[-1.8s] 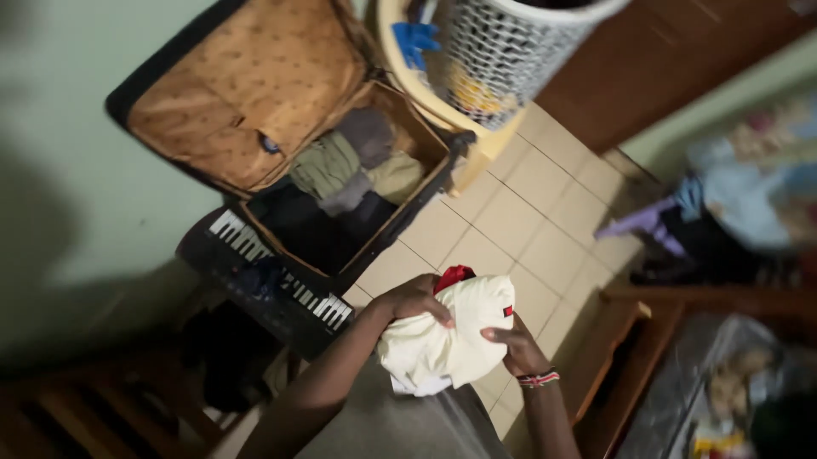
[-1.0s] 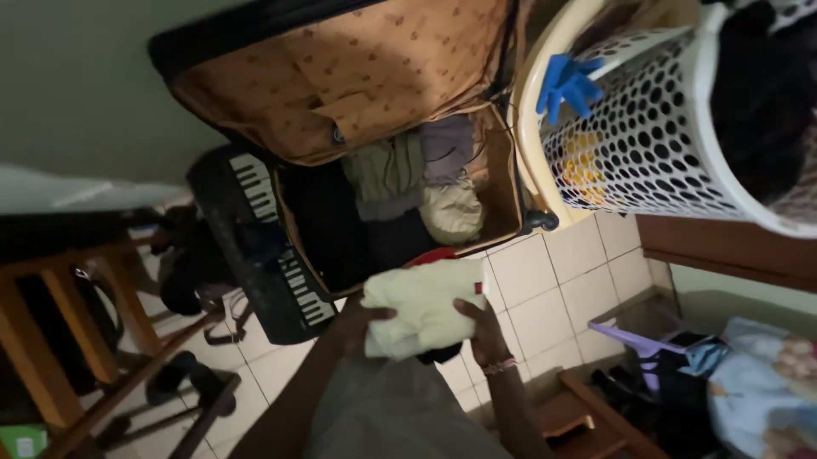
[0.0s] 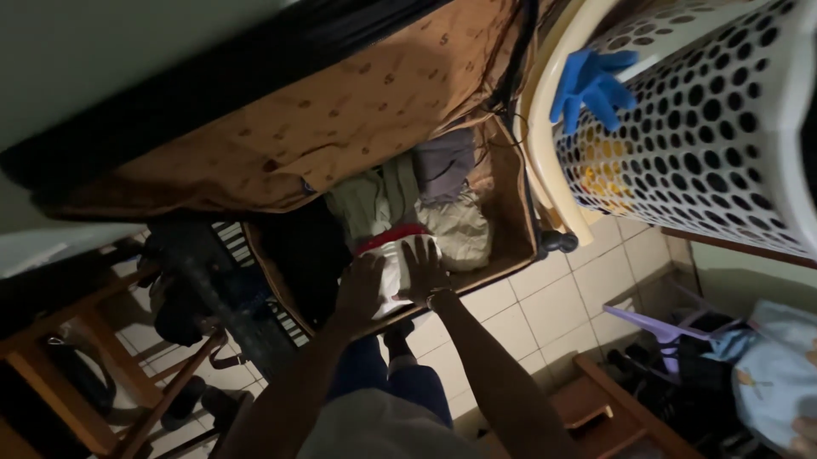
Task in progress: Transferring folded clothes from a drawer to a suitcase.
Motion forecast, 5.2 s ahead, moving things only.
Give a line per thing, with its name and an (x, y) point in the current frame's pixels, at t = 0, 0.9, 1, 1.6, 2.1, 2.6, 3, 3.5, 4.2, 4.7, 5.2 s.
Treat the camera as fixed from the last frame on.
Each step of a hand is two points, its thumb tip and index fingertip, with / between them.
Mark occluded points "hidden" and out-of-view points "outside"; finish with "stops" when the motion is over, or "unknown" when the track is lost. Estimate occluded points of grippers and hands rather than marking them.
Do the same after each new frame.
left hand: (384, 300)/(381, 256) (398, 319)/(399, 282) (411, 346)/(419, 312) outside outside outside outside outside outside outside outside
right hand: (394, 296)/(403, 240) (437, 331)/(465, 301) (459, 369)/(489, 348) outside outside outside outside outside outside outside outside

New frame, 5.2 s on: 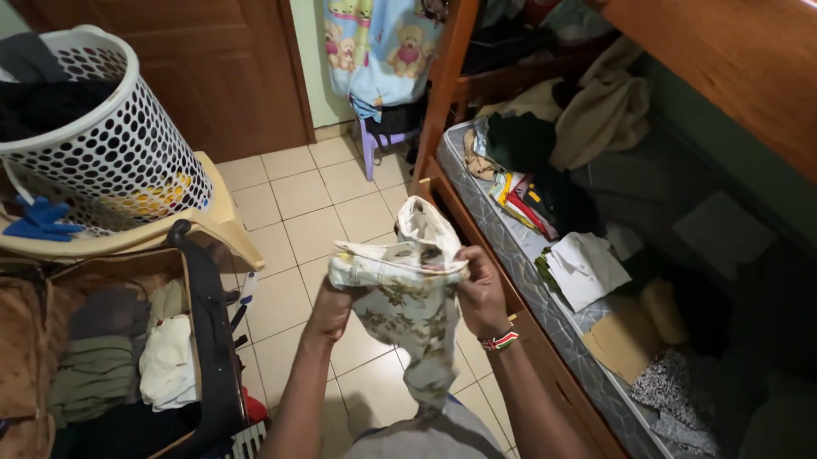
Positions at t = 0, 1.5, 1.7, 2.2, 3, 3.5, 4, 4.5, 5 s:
pale blue floral shorts: (406, 291) (244, 204) (187, 199) (199, 310) (161, 261) (149, 311) (104, 319) (103, 315) (107, 292)
left hand: (374, 283)/(373, 260) (230, 130)/(205, 92) (173, 169)/(180, 149) (134, 289)/(175, 281) (91, 297)/(103, 298) (130, 329)/(146, 315) (135, 314)/(109, 307) (66, 307)/(91, 319) (92, 314)/(111, 326)
right hand: (452, 276)/(460, 263) (252, 154)/(230, 142) (192, 130)/(167, 111) (188, 269)/(181, 282) (174, 247)/(176, 262) (149, 281)/(163, 290) (138, 326)/(144, 330) (118, 301)/(125, 317) (103, 277)/(112, 274)

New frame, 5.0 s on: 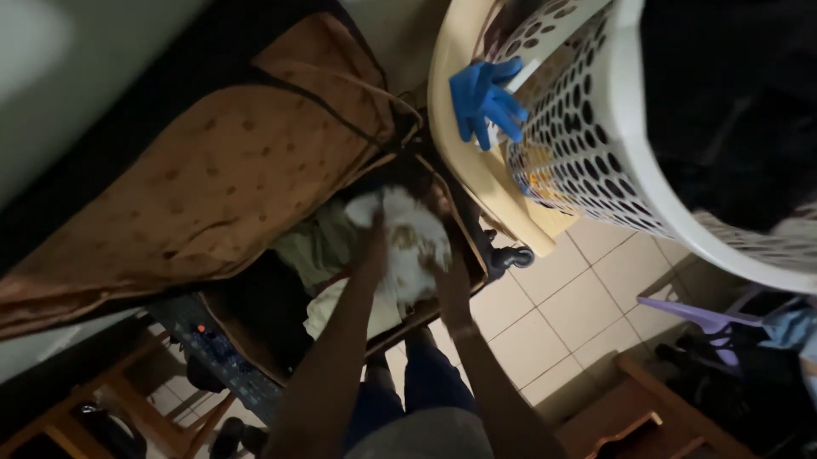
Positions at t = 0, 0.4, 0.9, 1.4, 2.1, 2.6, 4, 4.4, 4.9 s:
pale blue floral shorts: (406, 245) (384, 191) (387, 189) (403, 183) stops
left hand: (377, 214)/(372, 216) (384, 214)/(367, 181) (381, 245)/(375, 212) (410, 307)/(408, 275) outside outside outside outside outside
right hand: (422, 261)/(431, 243) (386, 202)/(396, 184) (376, 213)/(383, 183) (449, 331)/(459, 304) outside outside outside outside unknown

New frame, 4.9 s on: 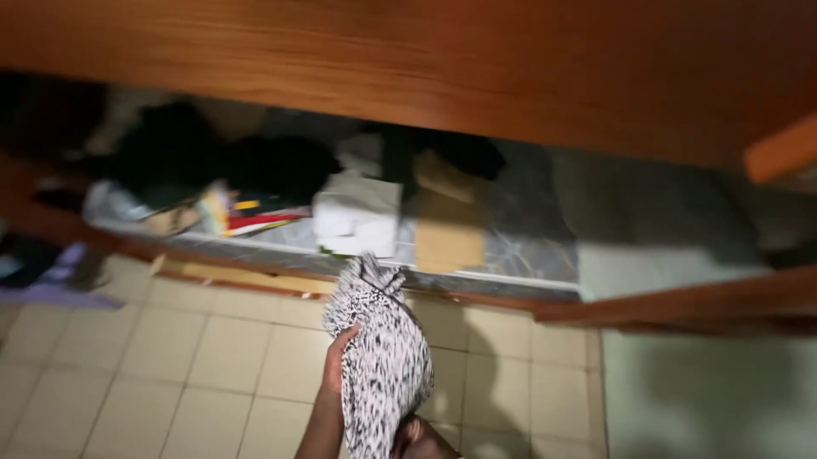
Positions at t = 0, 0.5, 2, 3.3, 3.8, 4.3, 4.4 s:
black and white patterned garment: (380, 354) outside outside outside outside outside outside
left hand: (354, 324)/(385, 321) outside/(167, 434) outside outside outside outside outside

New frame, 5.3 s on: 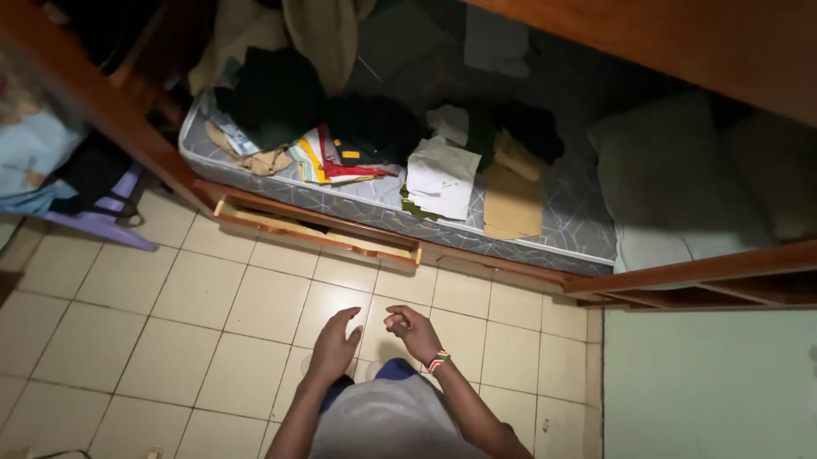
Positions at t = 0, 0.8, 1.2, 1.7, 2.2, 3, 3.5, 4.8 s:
white folded shirt: (442, 177) (442, 177) (431, 161) (452, 173) (459, 226) outside outside hidden
olive green sweater: (412, 204) (412, 204) (407, 197) (415, 193) (384, 220) outside outside outside
left hand: (360, 327)/(356, 308) (410, 234)/(404, 223) (406, 232)/(399, 223) (400, 243)/(399, 239) (370, 255)/(368, 236) outside outside outside
right hand: (390, 321)/(388, 310) (466, 192)/(470, 196) (445, 169)/(436, 171) (467, 186)/(456, 180) (449, 211)/(423, 199) outside/(246, 452) outside outside

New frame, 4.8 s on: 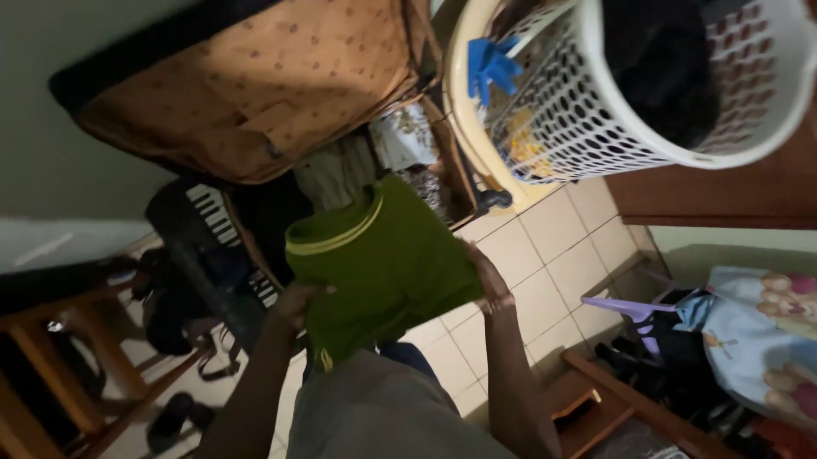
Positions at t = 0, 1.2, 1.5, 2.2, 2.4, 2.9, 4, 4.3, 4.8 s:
olive green sweater: (380, 270) (383, 205) (376, 221) (286, 257) (289, 250) (275, 248) (280, 219) (295, 255) (275, 218)
left hand: (332, 290)/(341, 272) (310, 236)/(303, 214) (307, 244)/(336, 246) (283, 272)/(281, 268) (291, 260)/(266, 250) (283, 261)/(276, 251) (284, 233)/(265, 190) (293, 238)/(285, 201) (292, 243)/(296, 223)
right hand: (475, 243)/(443, 240) (414, 251)/(410, 224) (428, 230)/(423, 209) (313, 241)/(330, 218) (311, 242)/(332, 218) (297, 243)/(302, 219) (302, 234)/(295, 211) (305, 245)/(303, 229) (363, 213)/(365, 192)

